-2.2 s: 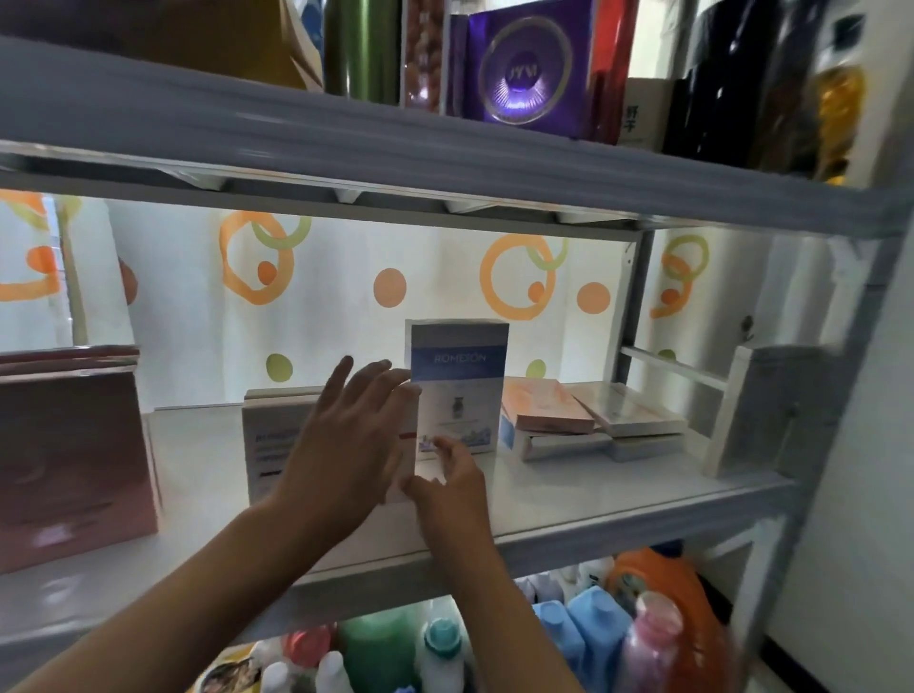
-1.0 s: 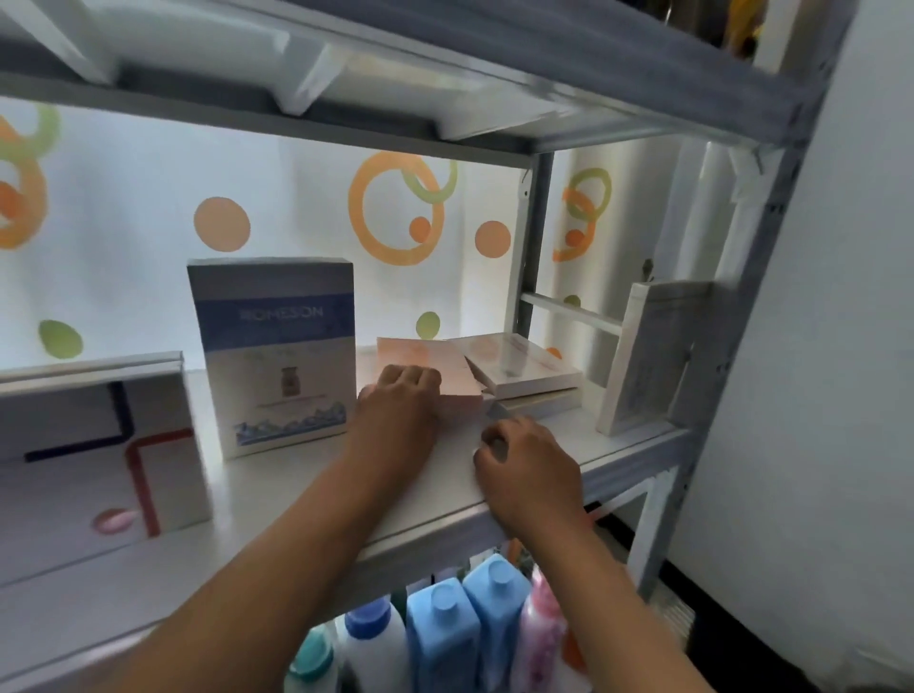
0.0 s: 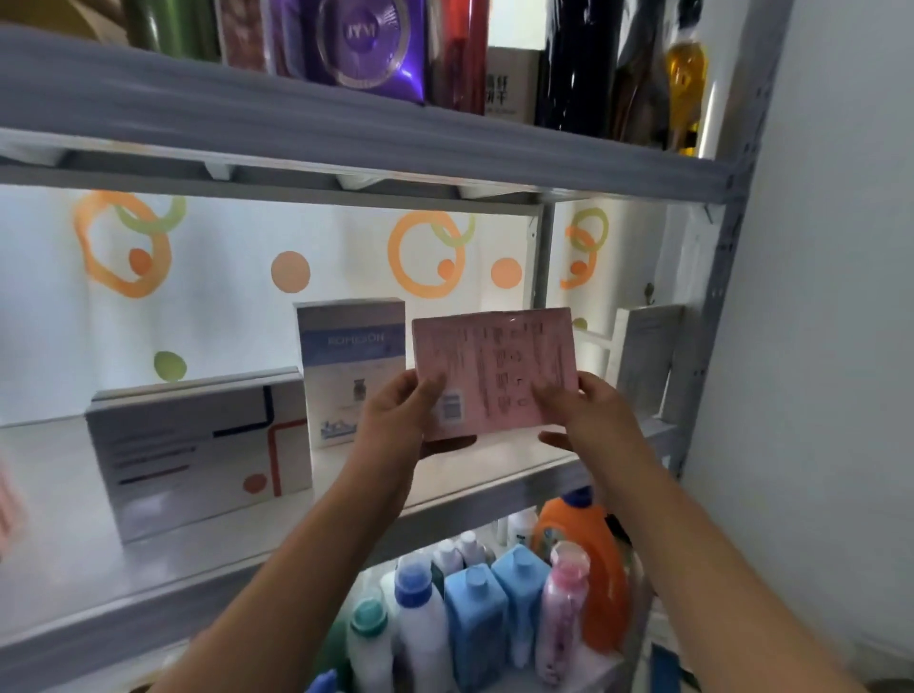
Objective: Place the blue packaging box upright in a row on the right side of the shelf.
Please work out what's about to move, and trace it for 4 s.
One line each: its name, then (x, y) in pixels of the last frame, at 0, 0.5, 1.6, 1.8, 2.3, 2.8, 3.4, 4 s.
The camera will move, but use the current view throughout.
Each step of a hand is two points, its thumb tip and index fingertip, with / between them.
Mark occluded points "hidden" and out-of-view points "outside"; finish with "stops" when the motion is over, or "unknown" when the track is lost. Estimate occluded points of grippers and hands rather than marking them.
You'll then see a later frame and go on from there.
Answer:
pink glossy box: (496, 372) (496, 421) (633, 427) (633, 472) (643, 521) (654, 593) (670, 635) outside
left hand: (439, 372)/(452, 376) (461, 474)/(461, 473) (663, 537)/(650, 505) (656, 558)/(644, 535) (636, 602)/(633, 587) (656, 674)/(646, 642) (614, 689)/(619, 614) (563, 685)/(586, 629)
right hand: (537, 379)/(538, 368) (547, 395)/(554, 370) (685, 369)/(654, 365) (674, 422)/(654, 419) (684, 497)/(661, 490) (700, 567)/(680, 567) (679, 572)/(631, 566) (849, 653)/(670, 608)

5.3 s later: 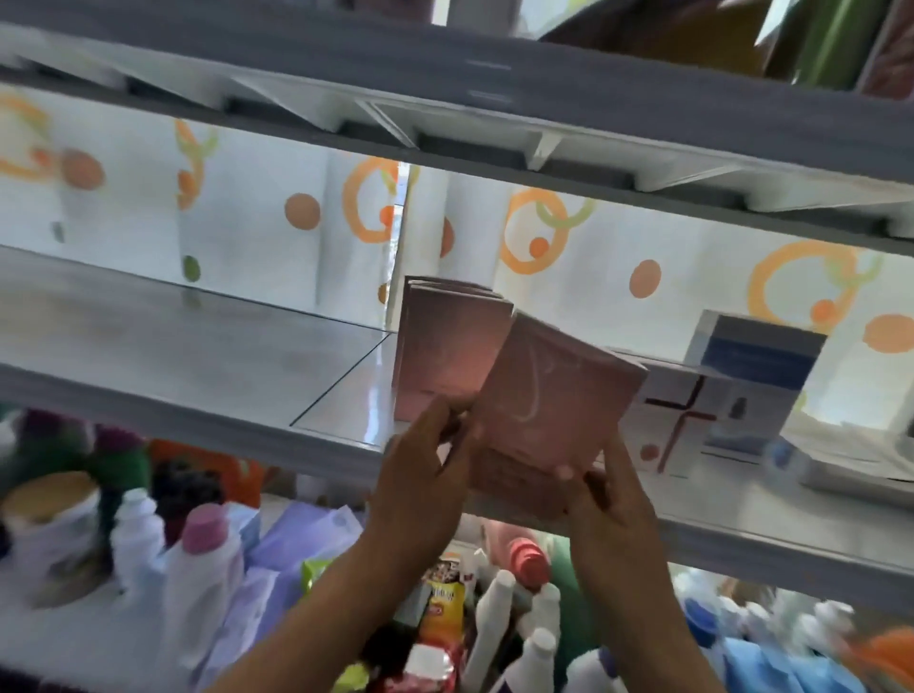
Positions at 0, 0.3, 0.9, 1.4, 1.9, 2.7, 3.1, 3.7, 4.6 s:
pink glossy box: (546, 414) (494, 373) (457, 374) (455, 371) (454, 376) (452, 373) (452, 374) (450, 375) (521, 408)
left hand: (480, 419)/(490, 406) (440, 377)/(453, 368) (417, 382)/(411, 366) (430, 405)/(415, 367) (425, 387)/(404, 356) (424, 378)/(415, 362) (414, 367)/(413, 366) (410, 412)/(373, 384) (855, 531)/(889, 529)
right hand: (563, 455)/(587, 399) (522, 389)/(532, 345) (478, 428)/(516, 374) (485, 425)/(519, 375) (487, 432)/(519, 393) (490, 416)/(486, 417) (480, 422)/(480, 427) (470, 424)/(485, 427) outside

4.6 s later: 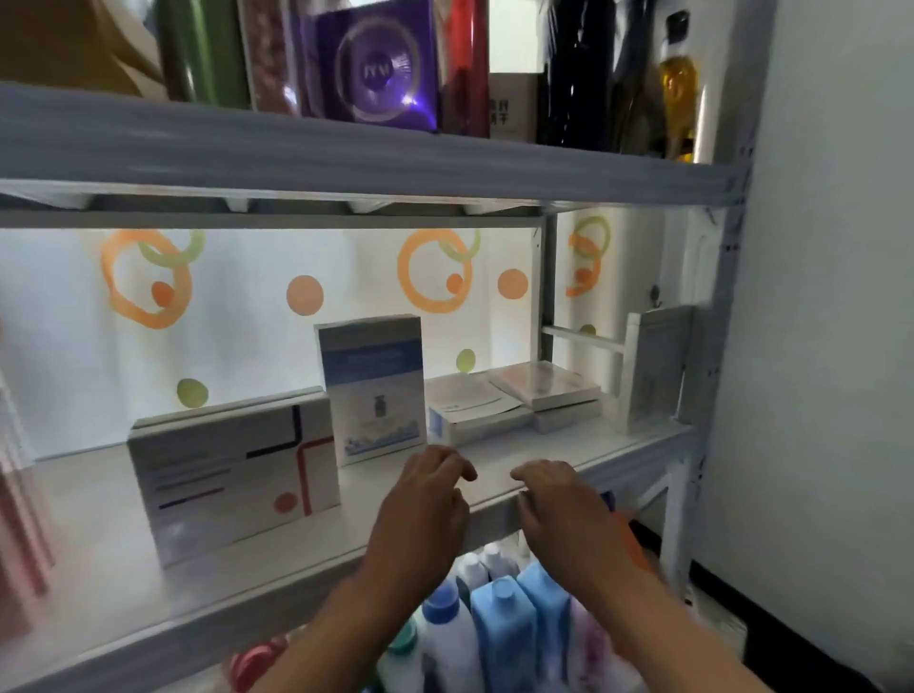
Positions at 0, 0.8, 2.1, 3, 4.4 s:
blue and white Romeson box: (474, 406) (473, 406) (506, 379) (472, 417) (475, 420)
left hand: (458, 490)/(477, 476) (484, 426)/(483, 415) (495, 372)/(496, 349) (490, 336)/(465, 335) (480, 330)/(478, 322)
right hand: (522, 484)/(507, 458) (526, 433)/(518, 434) (512, 397)/(532, 361) (495, 348)/(503, 334) (498, 400)/(488, 404)

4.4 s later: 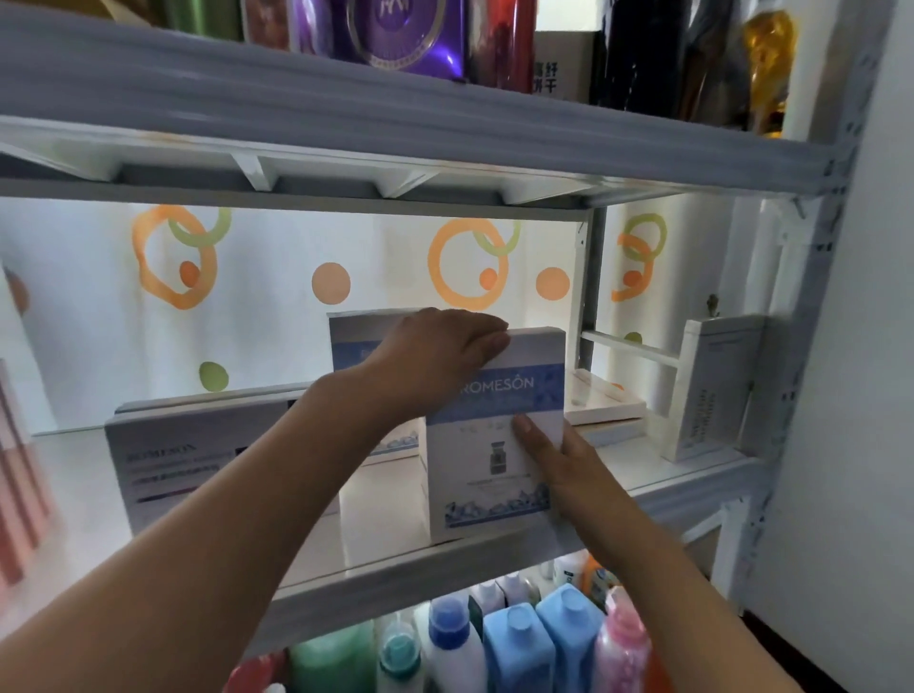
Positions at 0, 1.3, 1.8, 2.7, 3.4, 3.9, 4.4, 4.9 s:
blue and white Romeson box: (494, 432) (575, 477) (607, 454) (514, 415) (514, 414) (517, 420) (529, 433) (531, 420)
left hand: (504, 328)/(503, 319) (575, 509)/(487, 411) (618, 473)/(580, 421) (462, 411)/(482, 392) (456, 411)/(475, 409) (479, 428)/(471, 416) (482, 438)/(511, 436) (471, 448)/(454, 419)
right hand: (520, 412)/(510, 415) (604, 546)/(604, 514) (605, 519)/(592, 472) (542, 474)/(566, 437) (542, 510)/(573, 452) (488, 517)/(556, 424) (481, 519)/(534, 424) (533, 506)/(553, 466)

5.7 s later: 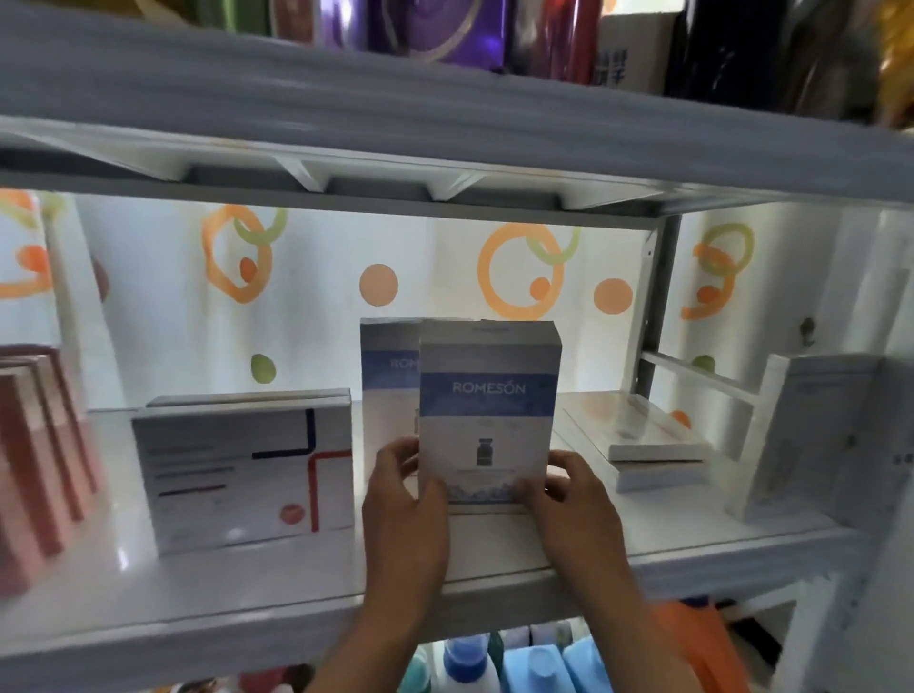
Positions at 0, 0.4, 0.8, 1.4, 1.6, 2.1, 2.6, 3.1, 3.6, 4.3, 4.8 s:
blue and white Romeson box: (487, 414) (476, 417) (466, 418) (459, 418) stops
white box with red and navy lines: (633, 426) (633, 426) (633, 426) (633, 426) (633, 426) (632, 433) (638, 454) (651, 427) (653, 496) (733, 559) outside
left hand: (434, 457)/(424, 431) (418, 473)/(411, 434) (427, 476)/(406, 430) (484, 478)/(503, 483) (559, 496)/(592, 492) (624, 457)/(628, 435) (614, 461)/(614, 433) (641, 449)/(616, 430) (613, 516)/(591, 519) (551, 549)/(552, 519) (584, 634)/(536, 522)
right hand: (521, 467)/(534, 448) (518, 474)/(522, 462) (527, 512)/(518, 487) (548, 535)/(530, 532) (575, 555)/(553, 542) (683, 609)/(654, 535) (687, 624)/(656, 539) (682, 625)/(651, 539) (722, 539)/(737, 499) (888, 668)/(891, 593) outside

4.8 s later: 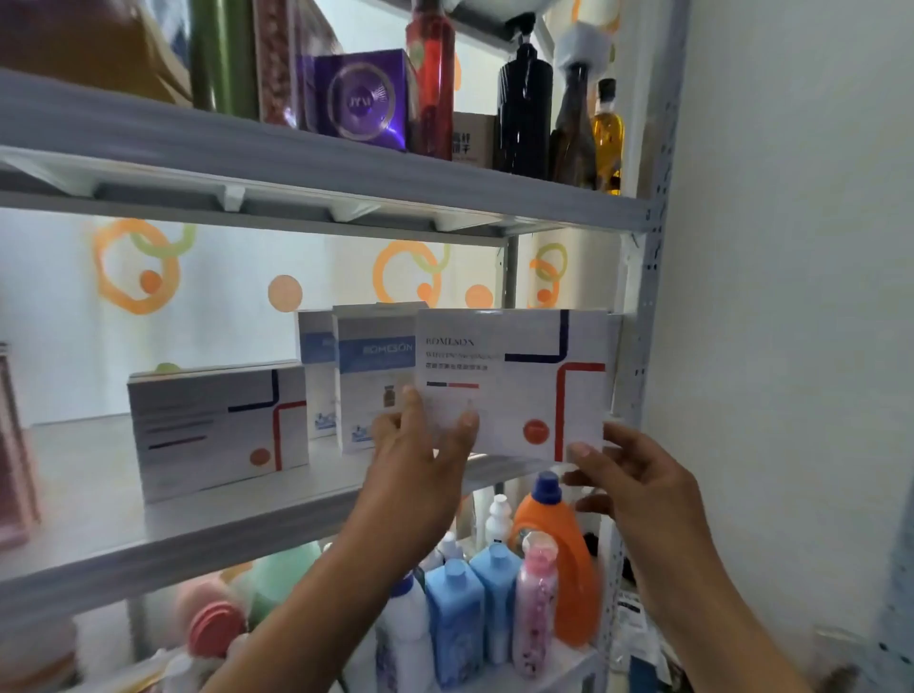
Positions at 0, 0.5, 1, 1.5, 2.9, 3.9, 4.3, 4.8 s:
white box with red and navy lines: (511, 384) (474, 402) (496, 427) (495, 429) (305, 455) (232, 432) stops
left hand: (474, 408)/(446, 387) (503, 432)/(499, 420) (450, 452)/(454, 431) (446, 448)/(459, 434) (202, 513)/(199, 495) (149, 481)/(131, 459) (155, 471)/(109, 447) (144, 456)/(123, 448)
right hand: (576, 441)/(590, 422) (480, 506)/(491, 451) (544, 489)/(560, 443) (532, 493)/(531, 446) (343, 481)/(385, 453) (286, 452)/(304, 429) (281, 458)/(300, 432) (289, 441)/(294, 432)

